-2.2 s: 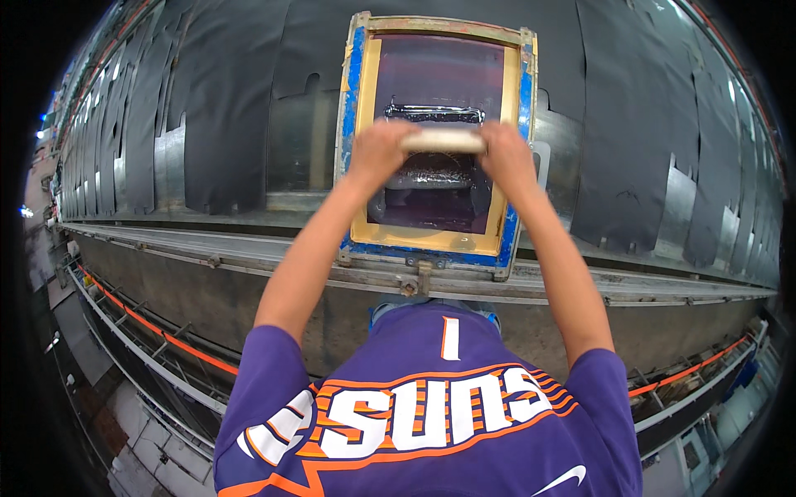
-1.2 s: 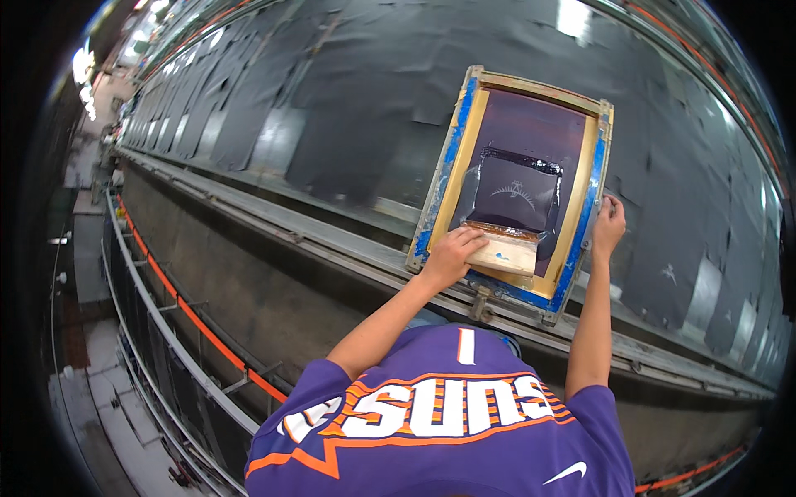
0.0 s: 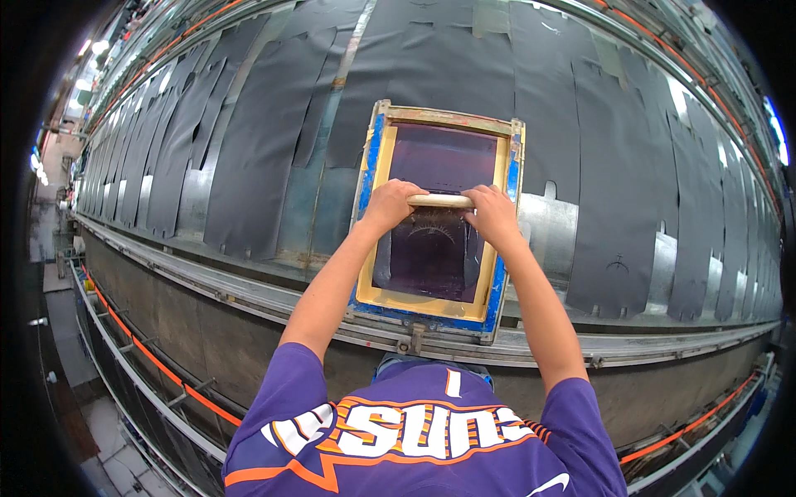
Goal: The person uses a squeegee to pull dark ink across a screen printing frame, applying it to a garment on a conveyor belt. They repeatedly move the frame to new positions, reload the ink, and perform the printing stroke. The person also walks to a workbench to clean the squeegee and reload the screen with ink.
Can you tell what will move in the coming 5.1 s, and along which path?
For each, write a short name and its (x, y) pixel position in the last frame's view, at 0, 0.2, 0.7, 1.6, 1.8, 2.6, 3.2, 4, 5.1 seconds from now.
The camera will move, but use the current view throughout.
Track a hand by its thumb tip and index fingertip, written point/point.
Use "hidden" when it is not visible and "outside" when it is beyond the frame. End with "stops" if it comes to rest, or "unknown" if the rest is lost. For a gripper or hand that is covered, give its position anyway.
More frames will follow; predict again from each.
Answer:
screen printing frame with blue tape: (437, 215) (437, 215) (437, 215) (345, 197) (283, 195) (255, 200) (255, 200) (260, 197) (180, 196)
wooden squeegee: (440, 201) (433, 251) (440, 234) (340, 271) (276, 262) (262, 187) (258, 189) (251, 248) (177, 226)
left hand: (408, 208)/(422, 198) (401, 250)/(418, 239) (409, 230)/(422, 224) (319, 285)/(324, 265) (261, 275)/(264, 257) (244, 197)/(252, 186) (242, 195)/(249, 186) (238, 259)/(240, 243) (168, 230)/(171, 222)
right hand: (470, 215)/(467, 197) (464, 262)/(458, 243) (467, 247)/(463, 229) (430, 191)/(434, 189) (348, 190)/(353, 186) (268, 191)/(270, 173) (274, 198)/(270, 186) (316, 177)/(323, 174) (192, 196)/(199, 186)

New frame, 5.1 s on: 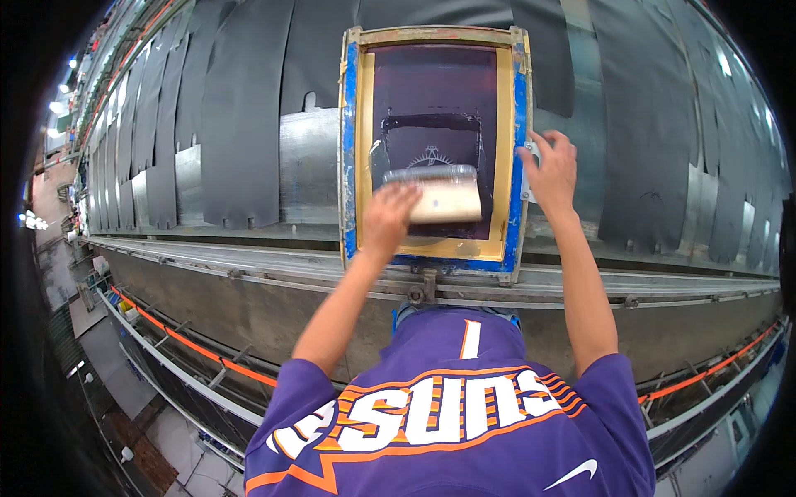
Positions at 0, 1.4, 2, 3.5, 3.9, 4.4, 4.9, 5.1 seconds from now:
screen printing frame with blue tape: (434, 143) (434, 145) (274, 148) (258, 160) (258, 156) (258, 155) (236, 151) (240, 148)
wooden squeegee: (437, 199) (440, 208) (280, 213) (257, 156) (258, 202) (256, 218) (238, 218) (238, 220)
left hand: (401, 207)/(418, 192) (406, 221)/(419, 201) (266, 233)/(265, 213) (239, 162)/(246, 153) (241, 213)/(244, 199) (242, 231)/(240, 215) (222, 232)/(223, 216) (221, 235)/(222, 219)
right hand: (519, 151)/(529, 135) (538, 136)/(539, 129) (352, 128)/(355, 125) (281, 156)/(273, 148) (296, 159)/(314, 140) (300, 124)/(310, 119) (281, 136)/(284, 127) (282, 137)/(285, 130)

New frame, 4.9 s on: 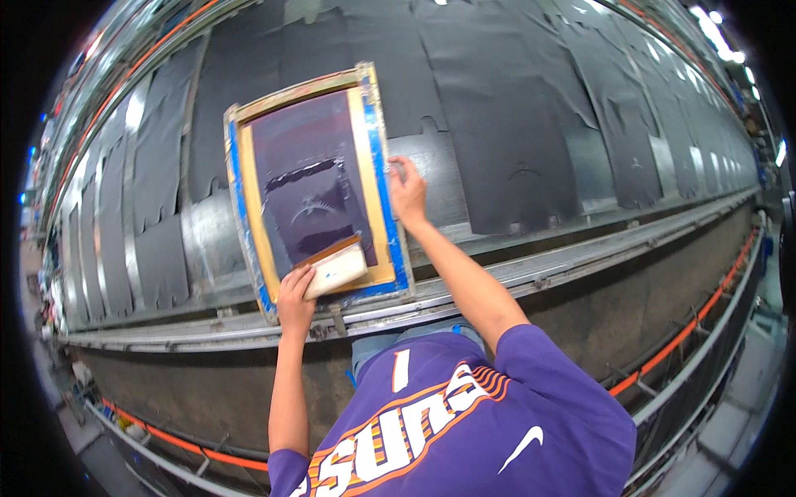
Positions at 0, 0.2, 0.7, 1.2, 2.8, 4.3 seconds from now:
screen printing frame with blue tape: (313, 193) (315, 191) (312, 194) (312, 194) (209, 225) (185, 240)
wooden squeegee: (332, 268) (331, 272) (310, 207) (319, 238) (214, 292) (190, 257)
left hand: (309, 291)/(312, 269) (305, 296)/(310, 273) (283, 227)/(291, 210) (290, 246)/(299, 229) (205, 307)/(204, 289) (177, 263)/(181, 253)
right hand: (394, 167)/(393, 159) (393, 169)/(392, 163) (332, 191)/(341, 162) (353, 228)/(339, 217) (251, 204)/(258, 201) (204, 255)/(198, 246)

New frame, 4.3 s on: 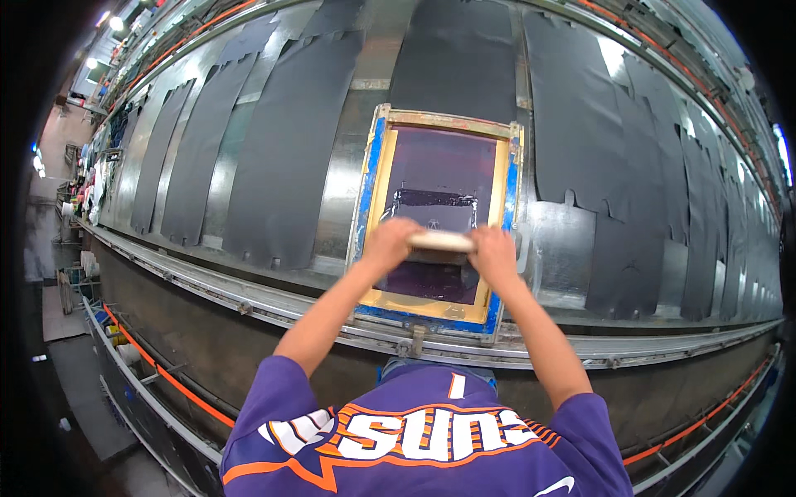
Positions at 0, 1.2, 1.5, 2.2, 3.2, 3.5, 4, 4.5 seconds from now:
screen printing frame with blue tape: (437, 217) (358, 202) (292, 202) (279, 204) (279, 204) (294, 204) (272, 200) (202, 199)
wooden squeegee: (440, 242) (353, 273) (281, 265) (281, 194) (277, 254) (284, 192) (262, 262) (195, 248)
left hand: (404, 239)/(421, 231) (329, 286)/(337, 265) (263, 278)/(268, 260) (263, 199)/(273, 187) (257, 258)/(266, 246) (265, 202)/(274, 186) (247, 274)/(251, 257) (185, 258)/(186, 243)
right hand: (473, 251)/(469, 237) (449, 195)/(450, 192) (359, 199)/(363, 195) (299, 203)/(298, 184) (296, 272)/(293, 252) (355, 202)/(366, 195) (325, 185)/(331, 182) (230, 194)/(235, 191)

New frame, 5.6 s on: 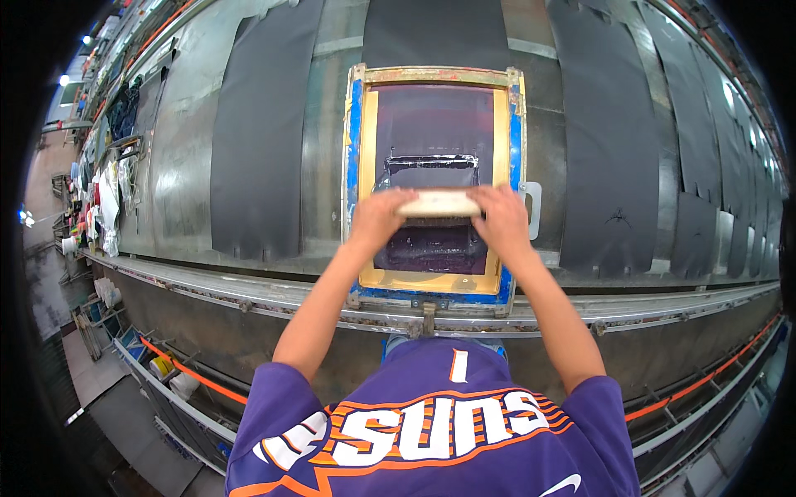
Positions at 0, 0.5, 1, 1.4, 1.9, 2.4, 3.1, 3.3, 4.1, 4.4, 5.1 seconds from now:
screen printing frame with blue tape: (433, 184) (433, 184) (432, 179) (305, 183) (267, 191) (245, 187) (245, 187) (245, 187) (279, 178) (256, 178) (133, 262)
wooden squeegee: (439, 204) (438, 232) (431, 228) (316, 254) (273, 269) (265, 183) (268, 210) (267, 240) (264, 247) (229, 213) (117, 312)
left hand: (400, 214)/(416, 194) (403, 238)/(416, 222) (398, 249)/(414, 227) (297, 273)/(301, 251) (251, 283)/(256, 269) (247, 194)/(253, 179) (250, 223)/(255, 208) (250, 247)/(255, 233) (250, 263)/(247, 249) (217, 227)/(222, 221) (117, 328)/(129, 309)
right hand: (477, 218)/(471, 195) (468, 253)/(473, 226) (531, 163)/(531, 158) (390, 167)/(394, 161) (338, 178)/(340, 172) (293, 193)/(286, 172) (295, 224)/(285, 204) (291, 257)/(283, 236) (352, 160)/(357, 156) (337, 162)/(340, 156) (123, 216)/(131, 198)

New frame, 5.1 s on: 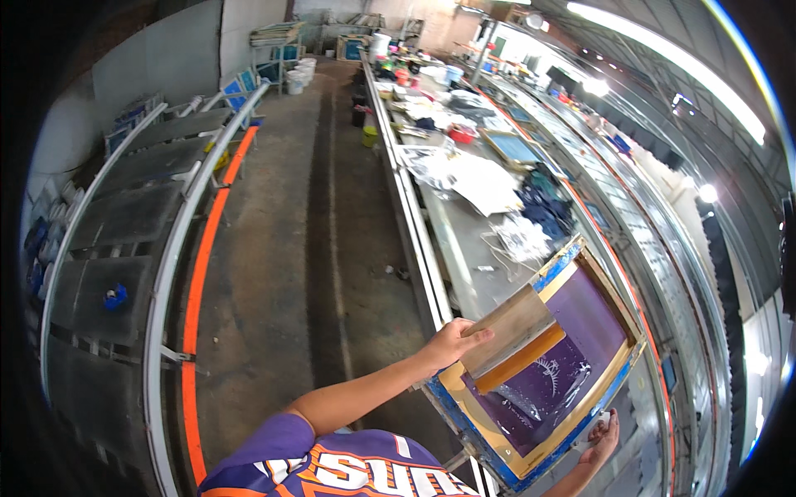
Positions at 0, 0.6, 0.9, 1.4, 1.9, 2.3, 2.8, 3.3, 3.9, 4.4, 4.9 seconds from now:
screen printing frame with blue tape: (545, 367) (419, 177) (355, 139) (335, 113) (351, 106) (341, 87) (352, 75) (355, 68) (351, 54) (349, 52) (335, 41)
wooden squeegee: (510, 338) (367, 160) (307, 123) (288, 99) (315, 91) (308, 71) (323, 61) (336, 58) (331, 47) (333, 46) (318, 41)
left hand: (495, 335)/(487, 336) (354, 162)/(350, 170) (298, 129)/(295, 143) (276, 104)/(279, 114) (304, 94)/(306, 99) (298, 74)/(301, 82) (317, 62)/(317, 70) (327, 58)/(330, 63) (325, 47)/(326, 52) (327, 46)/(329, 50) (315, 39)/(314, 42)
right hand: (617, 416)/(615, 409) (479, 171)/(479, 175) (408, 117)/(413, 118) (396, 103)/(397, 109) (403, 103)/(405, 109) (386, 76)/(387, 81) (384, 68)/(386, 73) (389, 64)/(388, 68) (377, 51)/(377, 54) (374, 49)/(373, 52) (356, 39)/(354, 40)

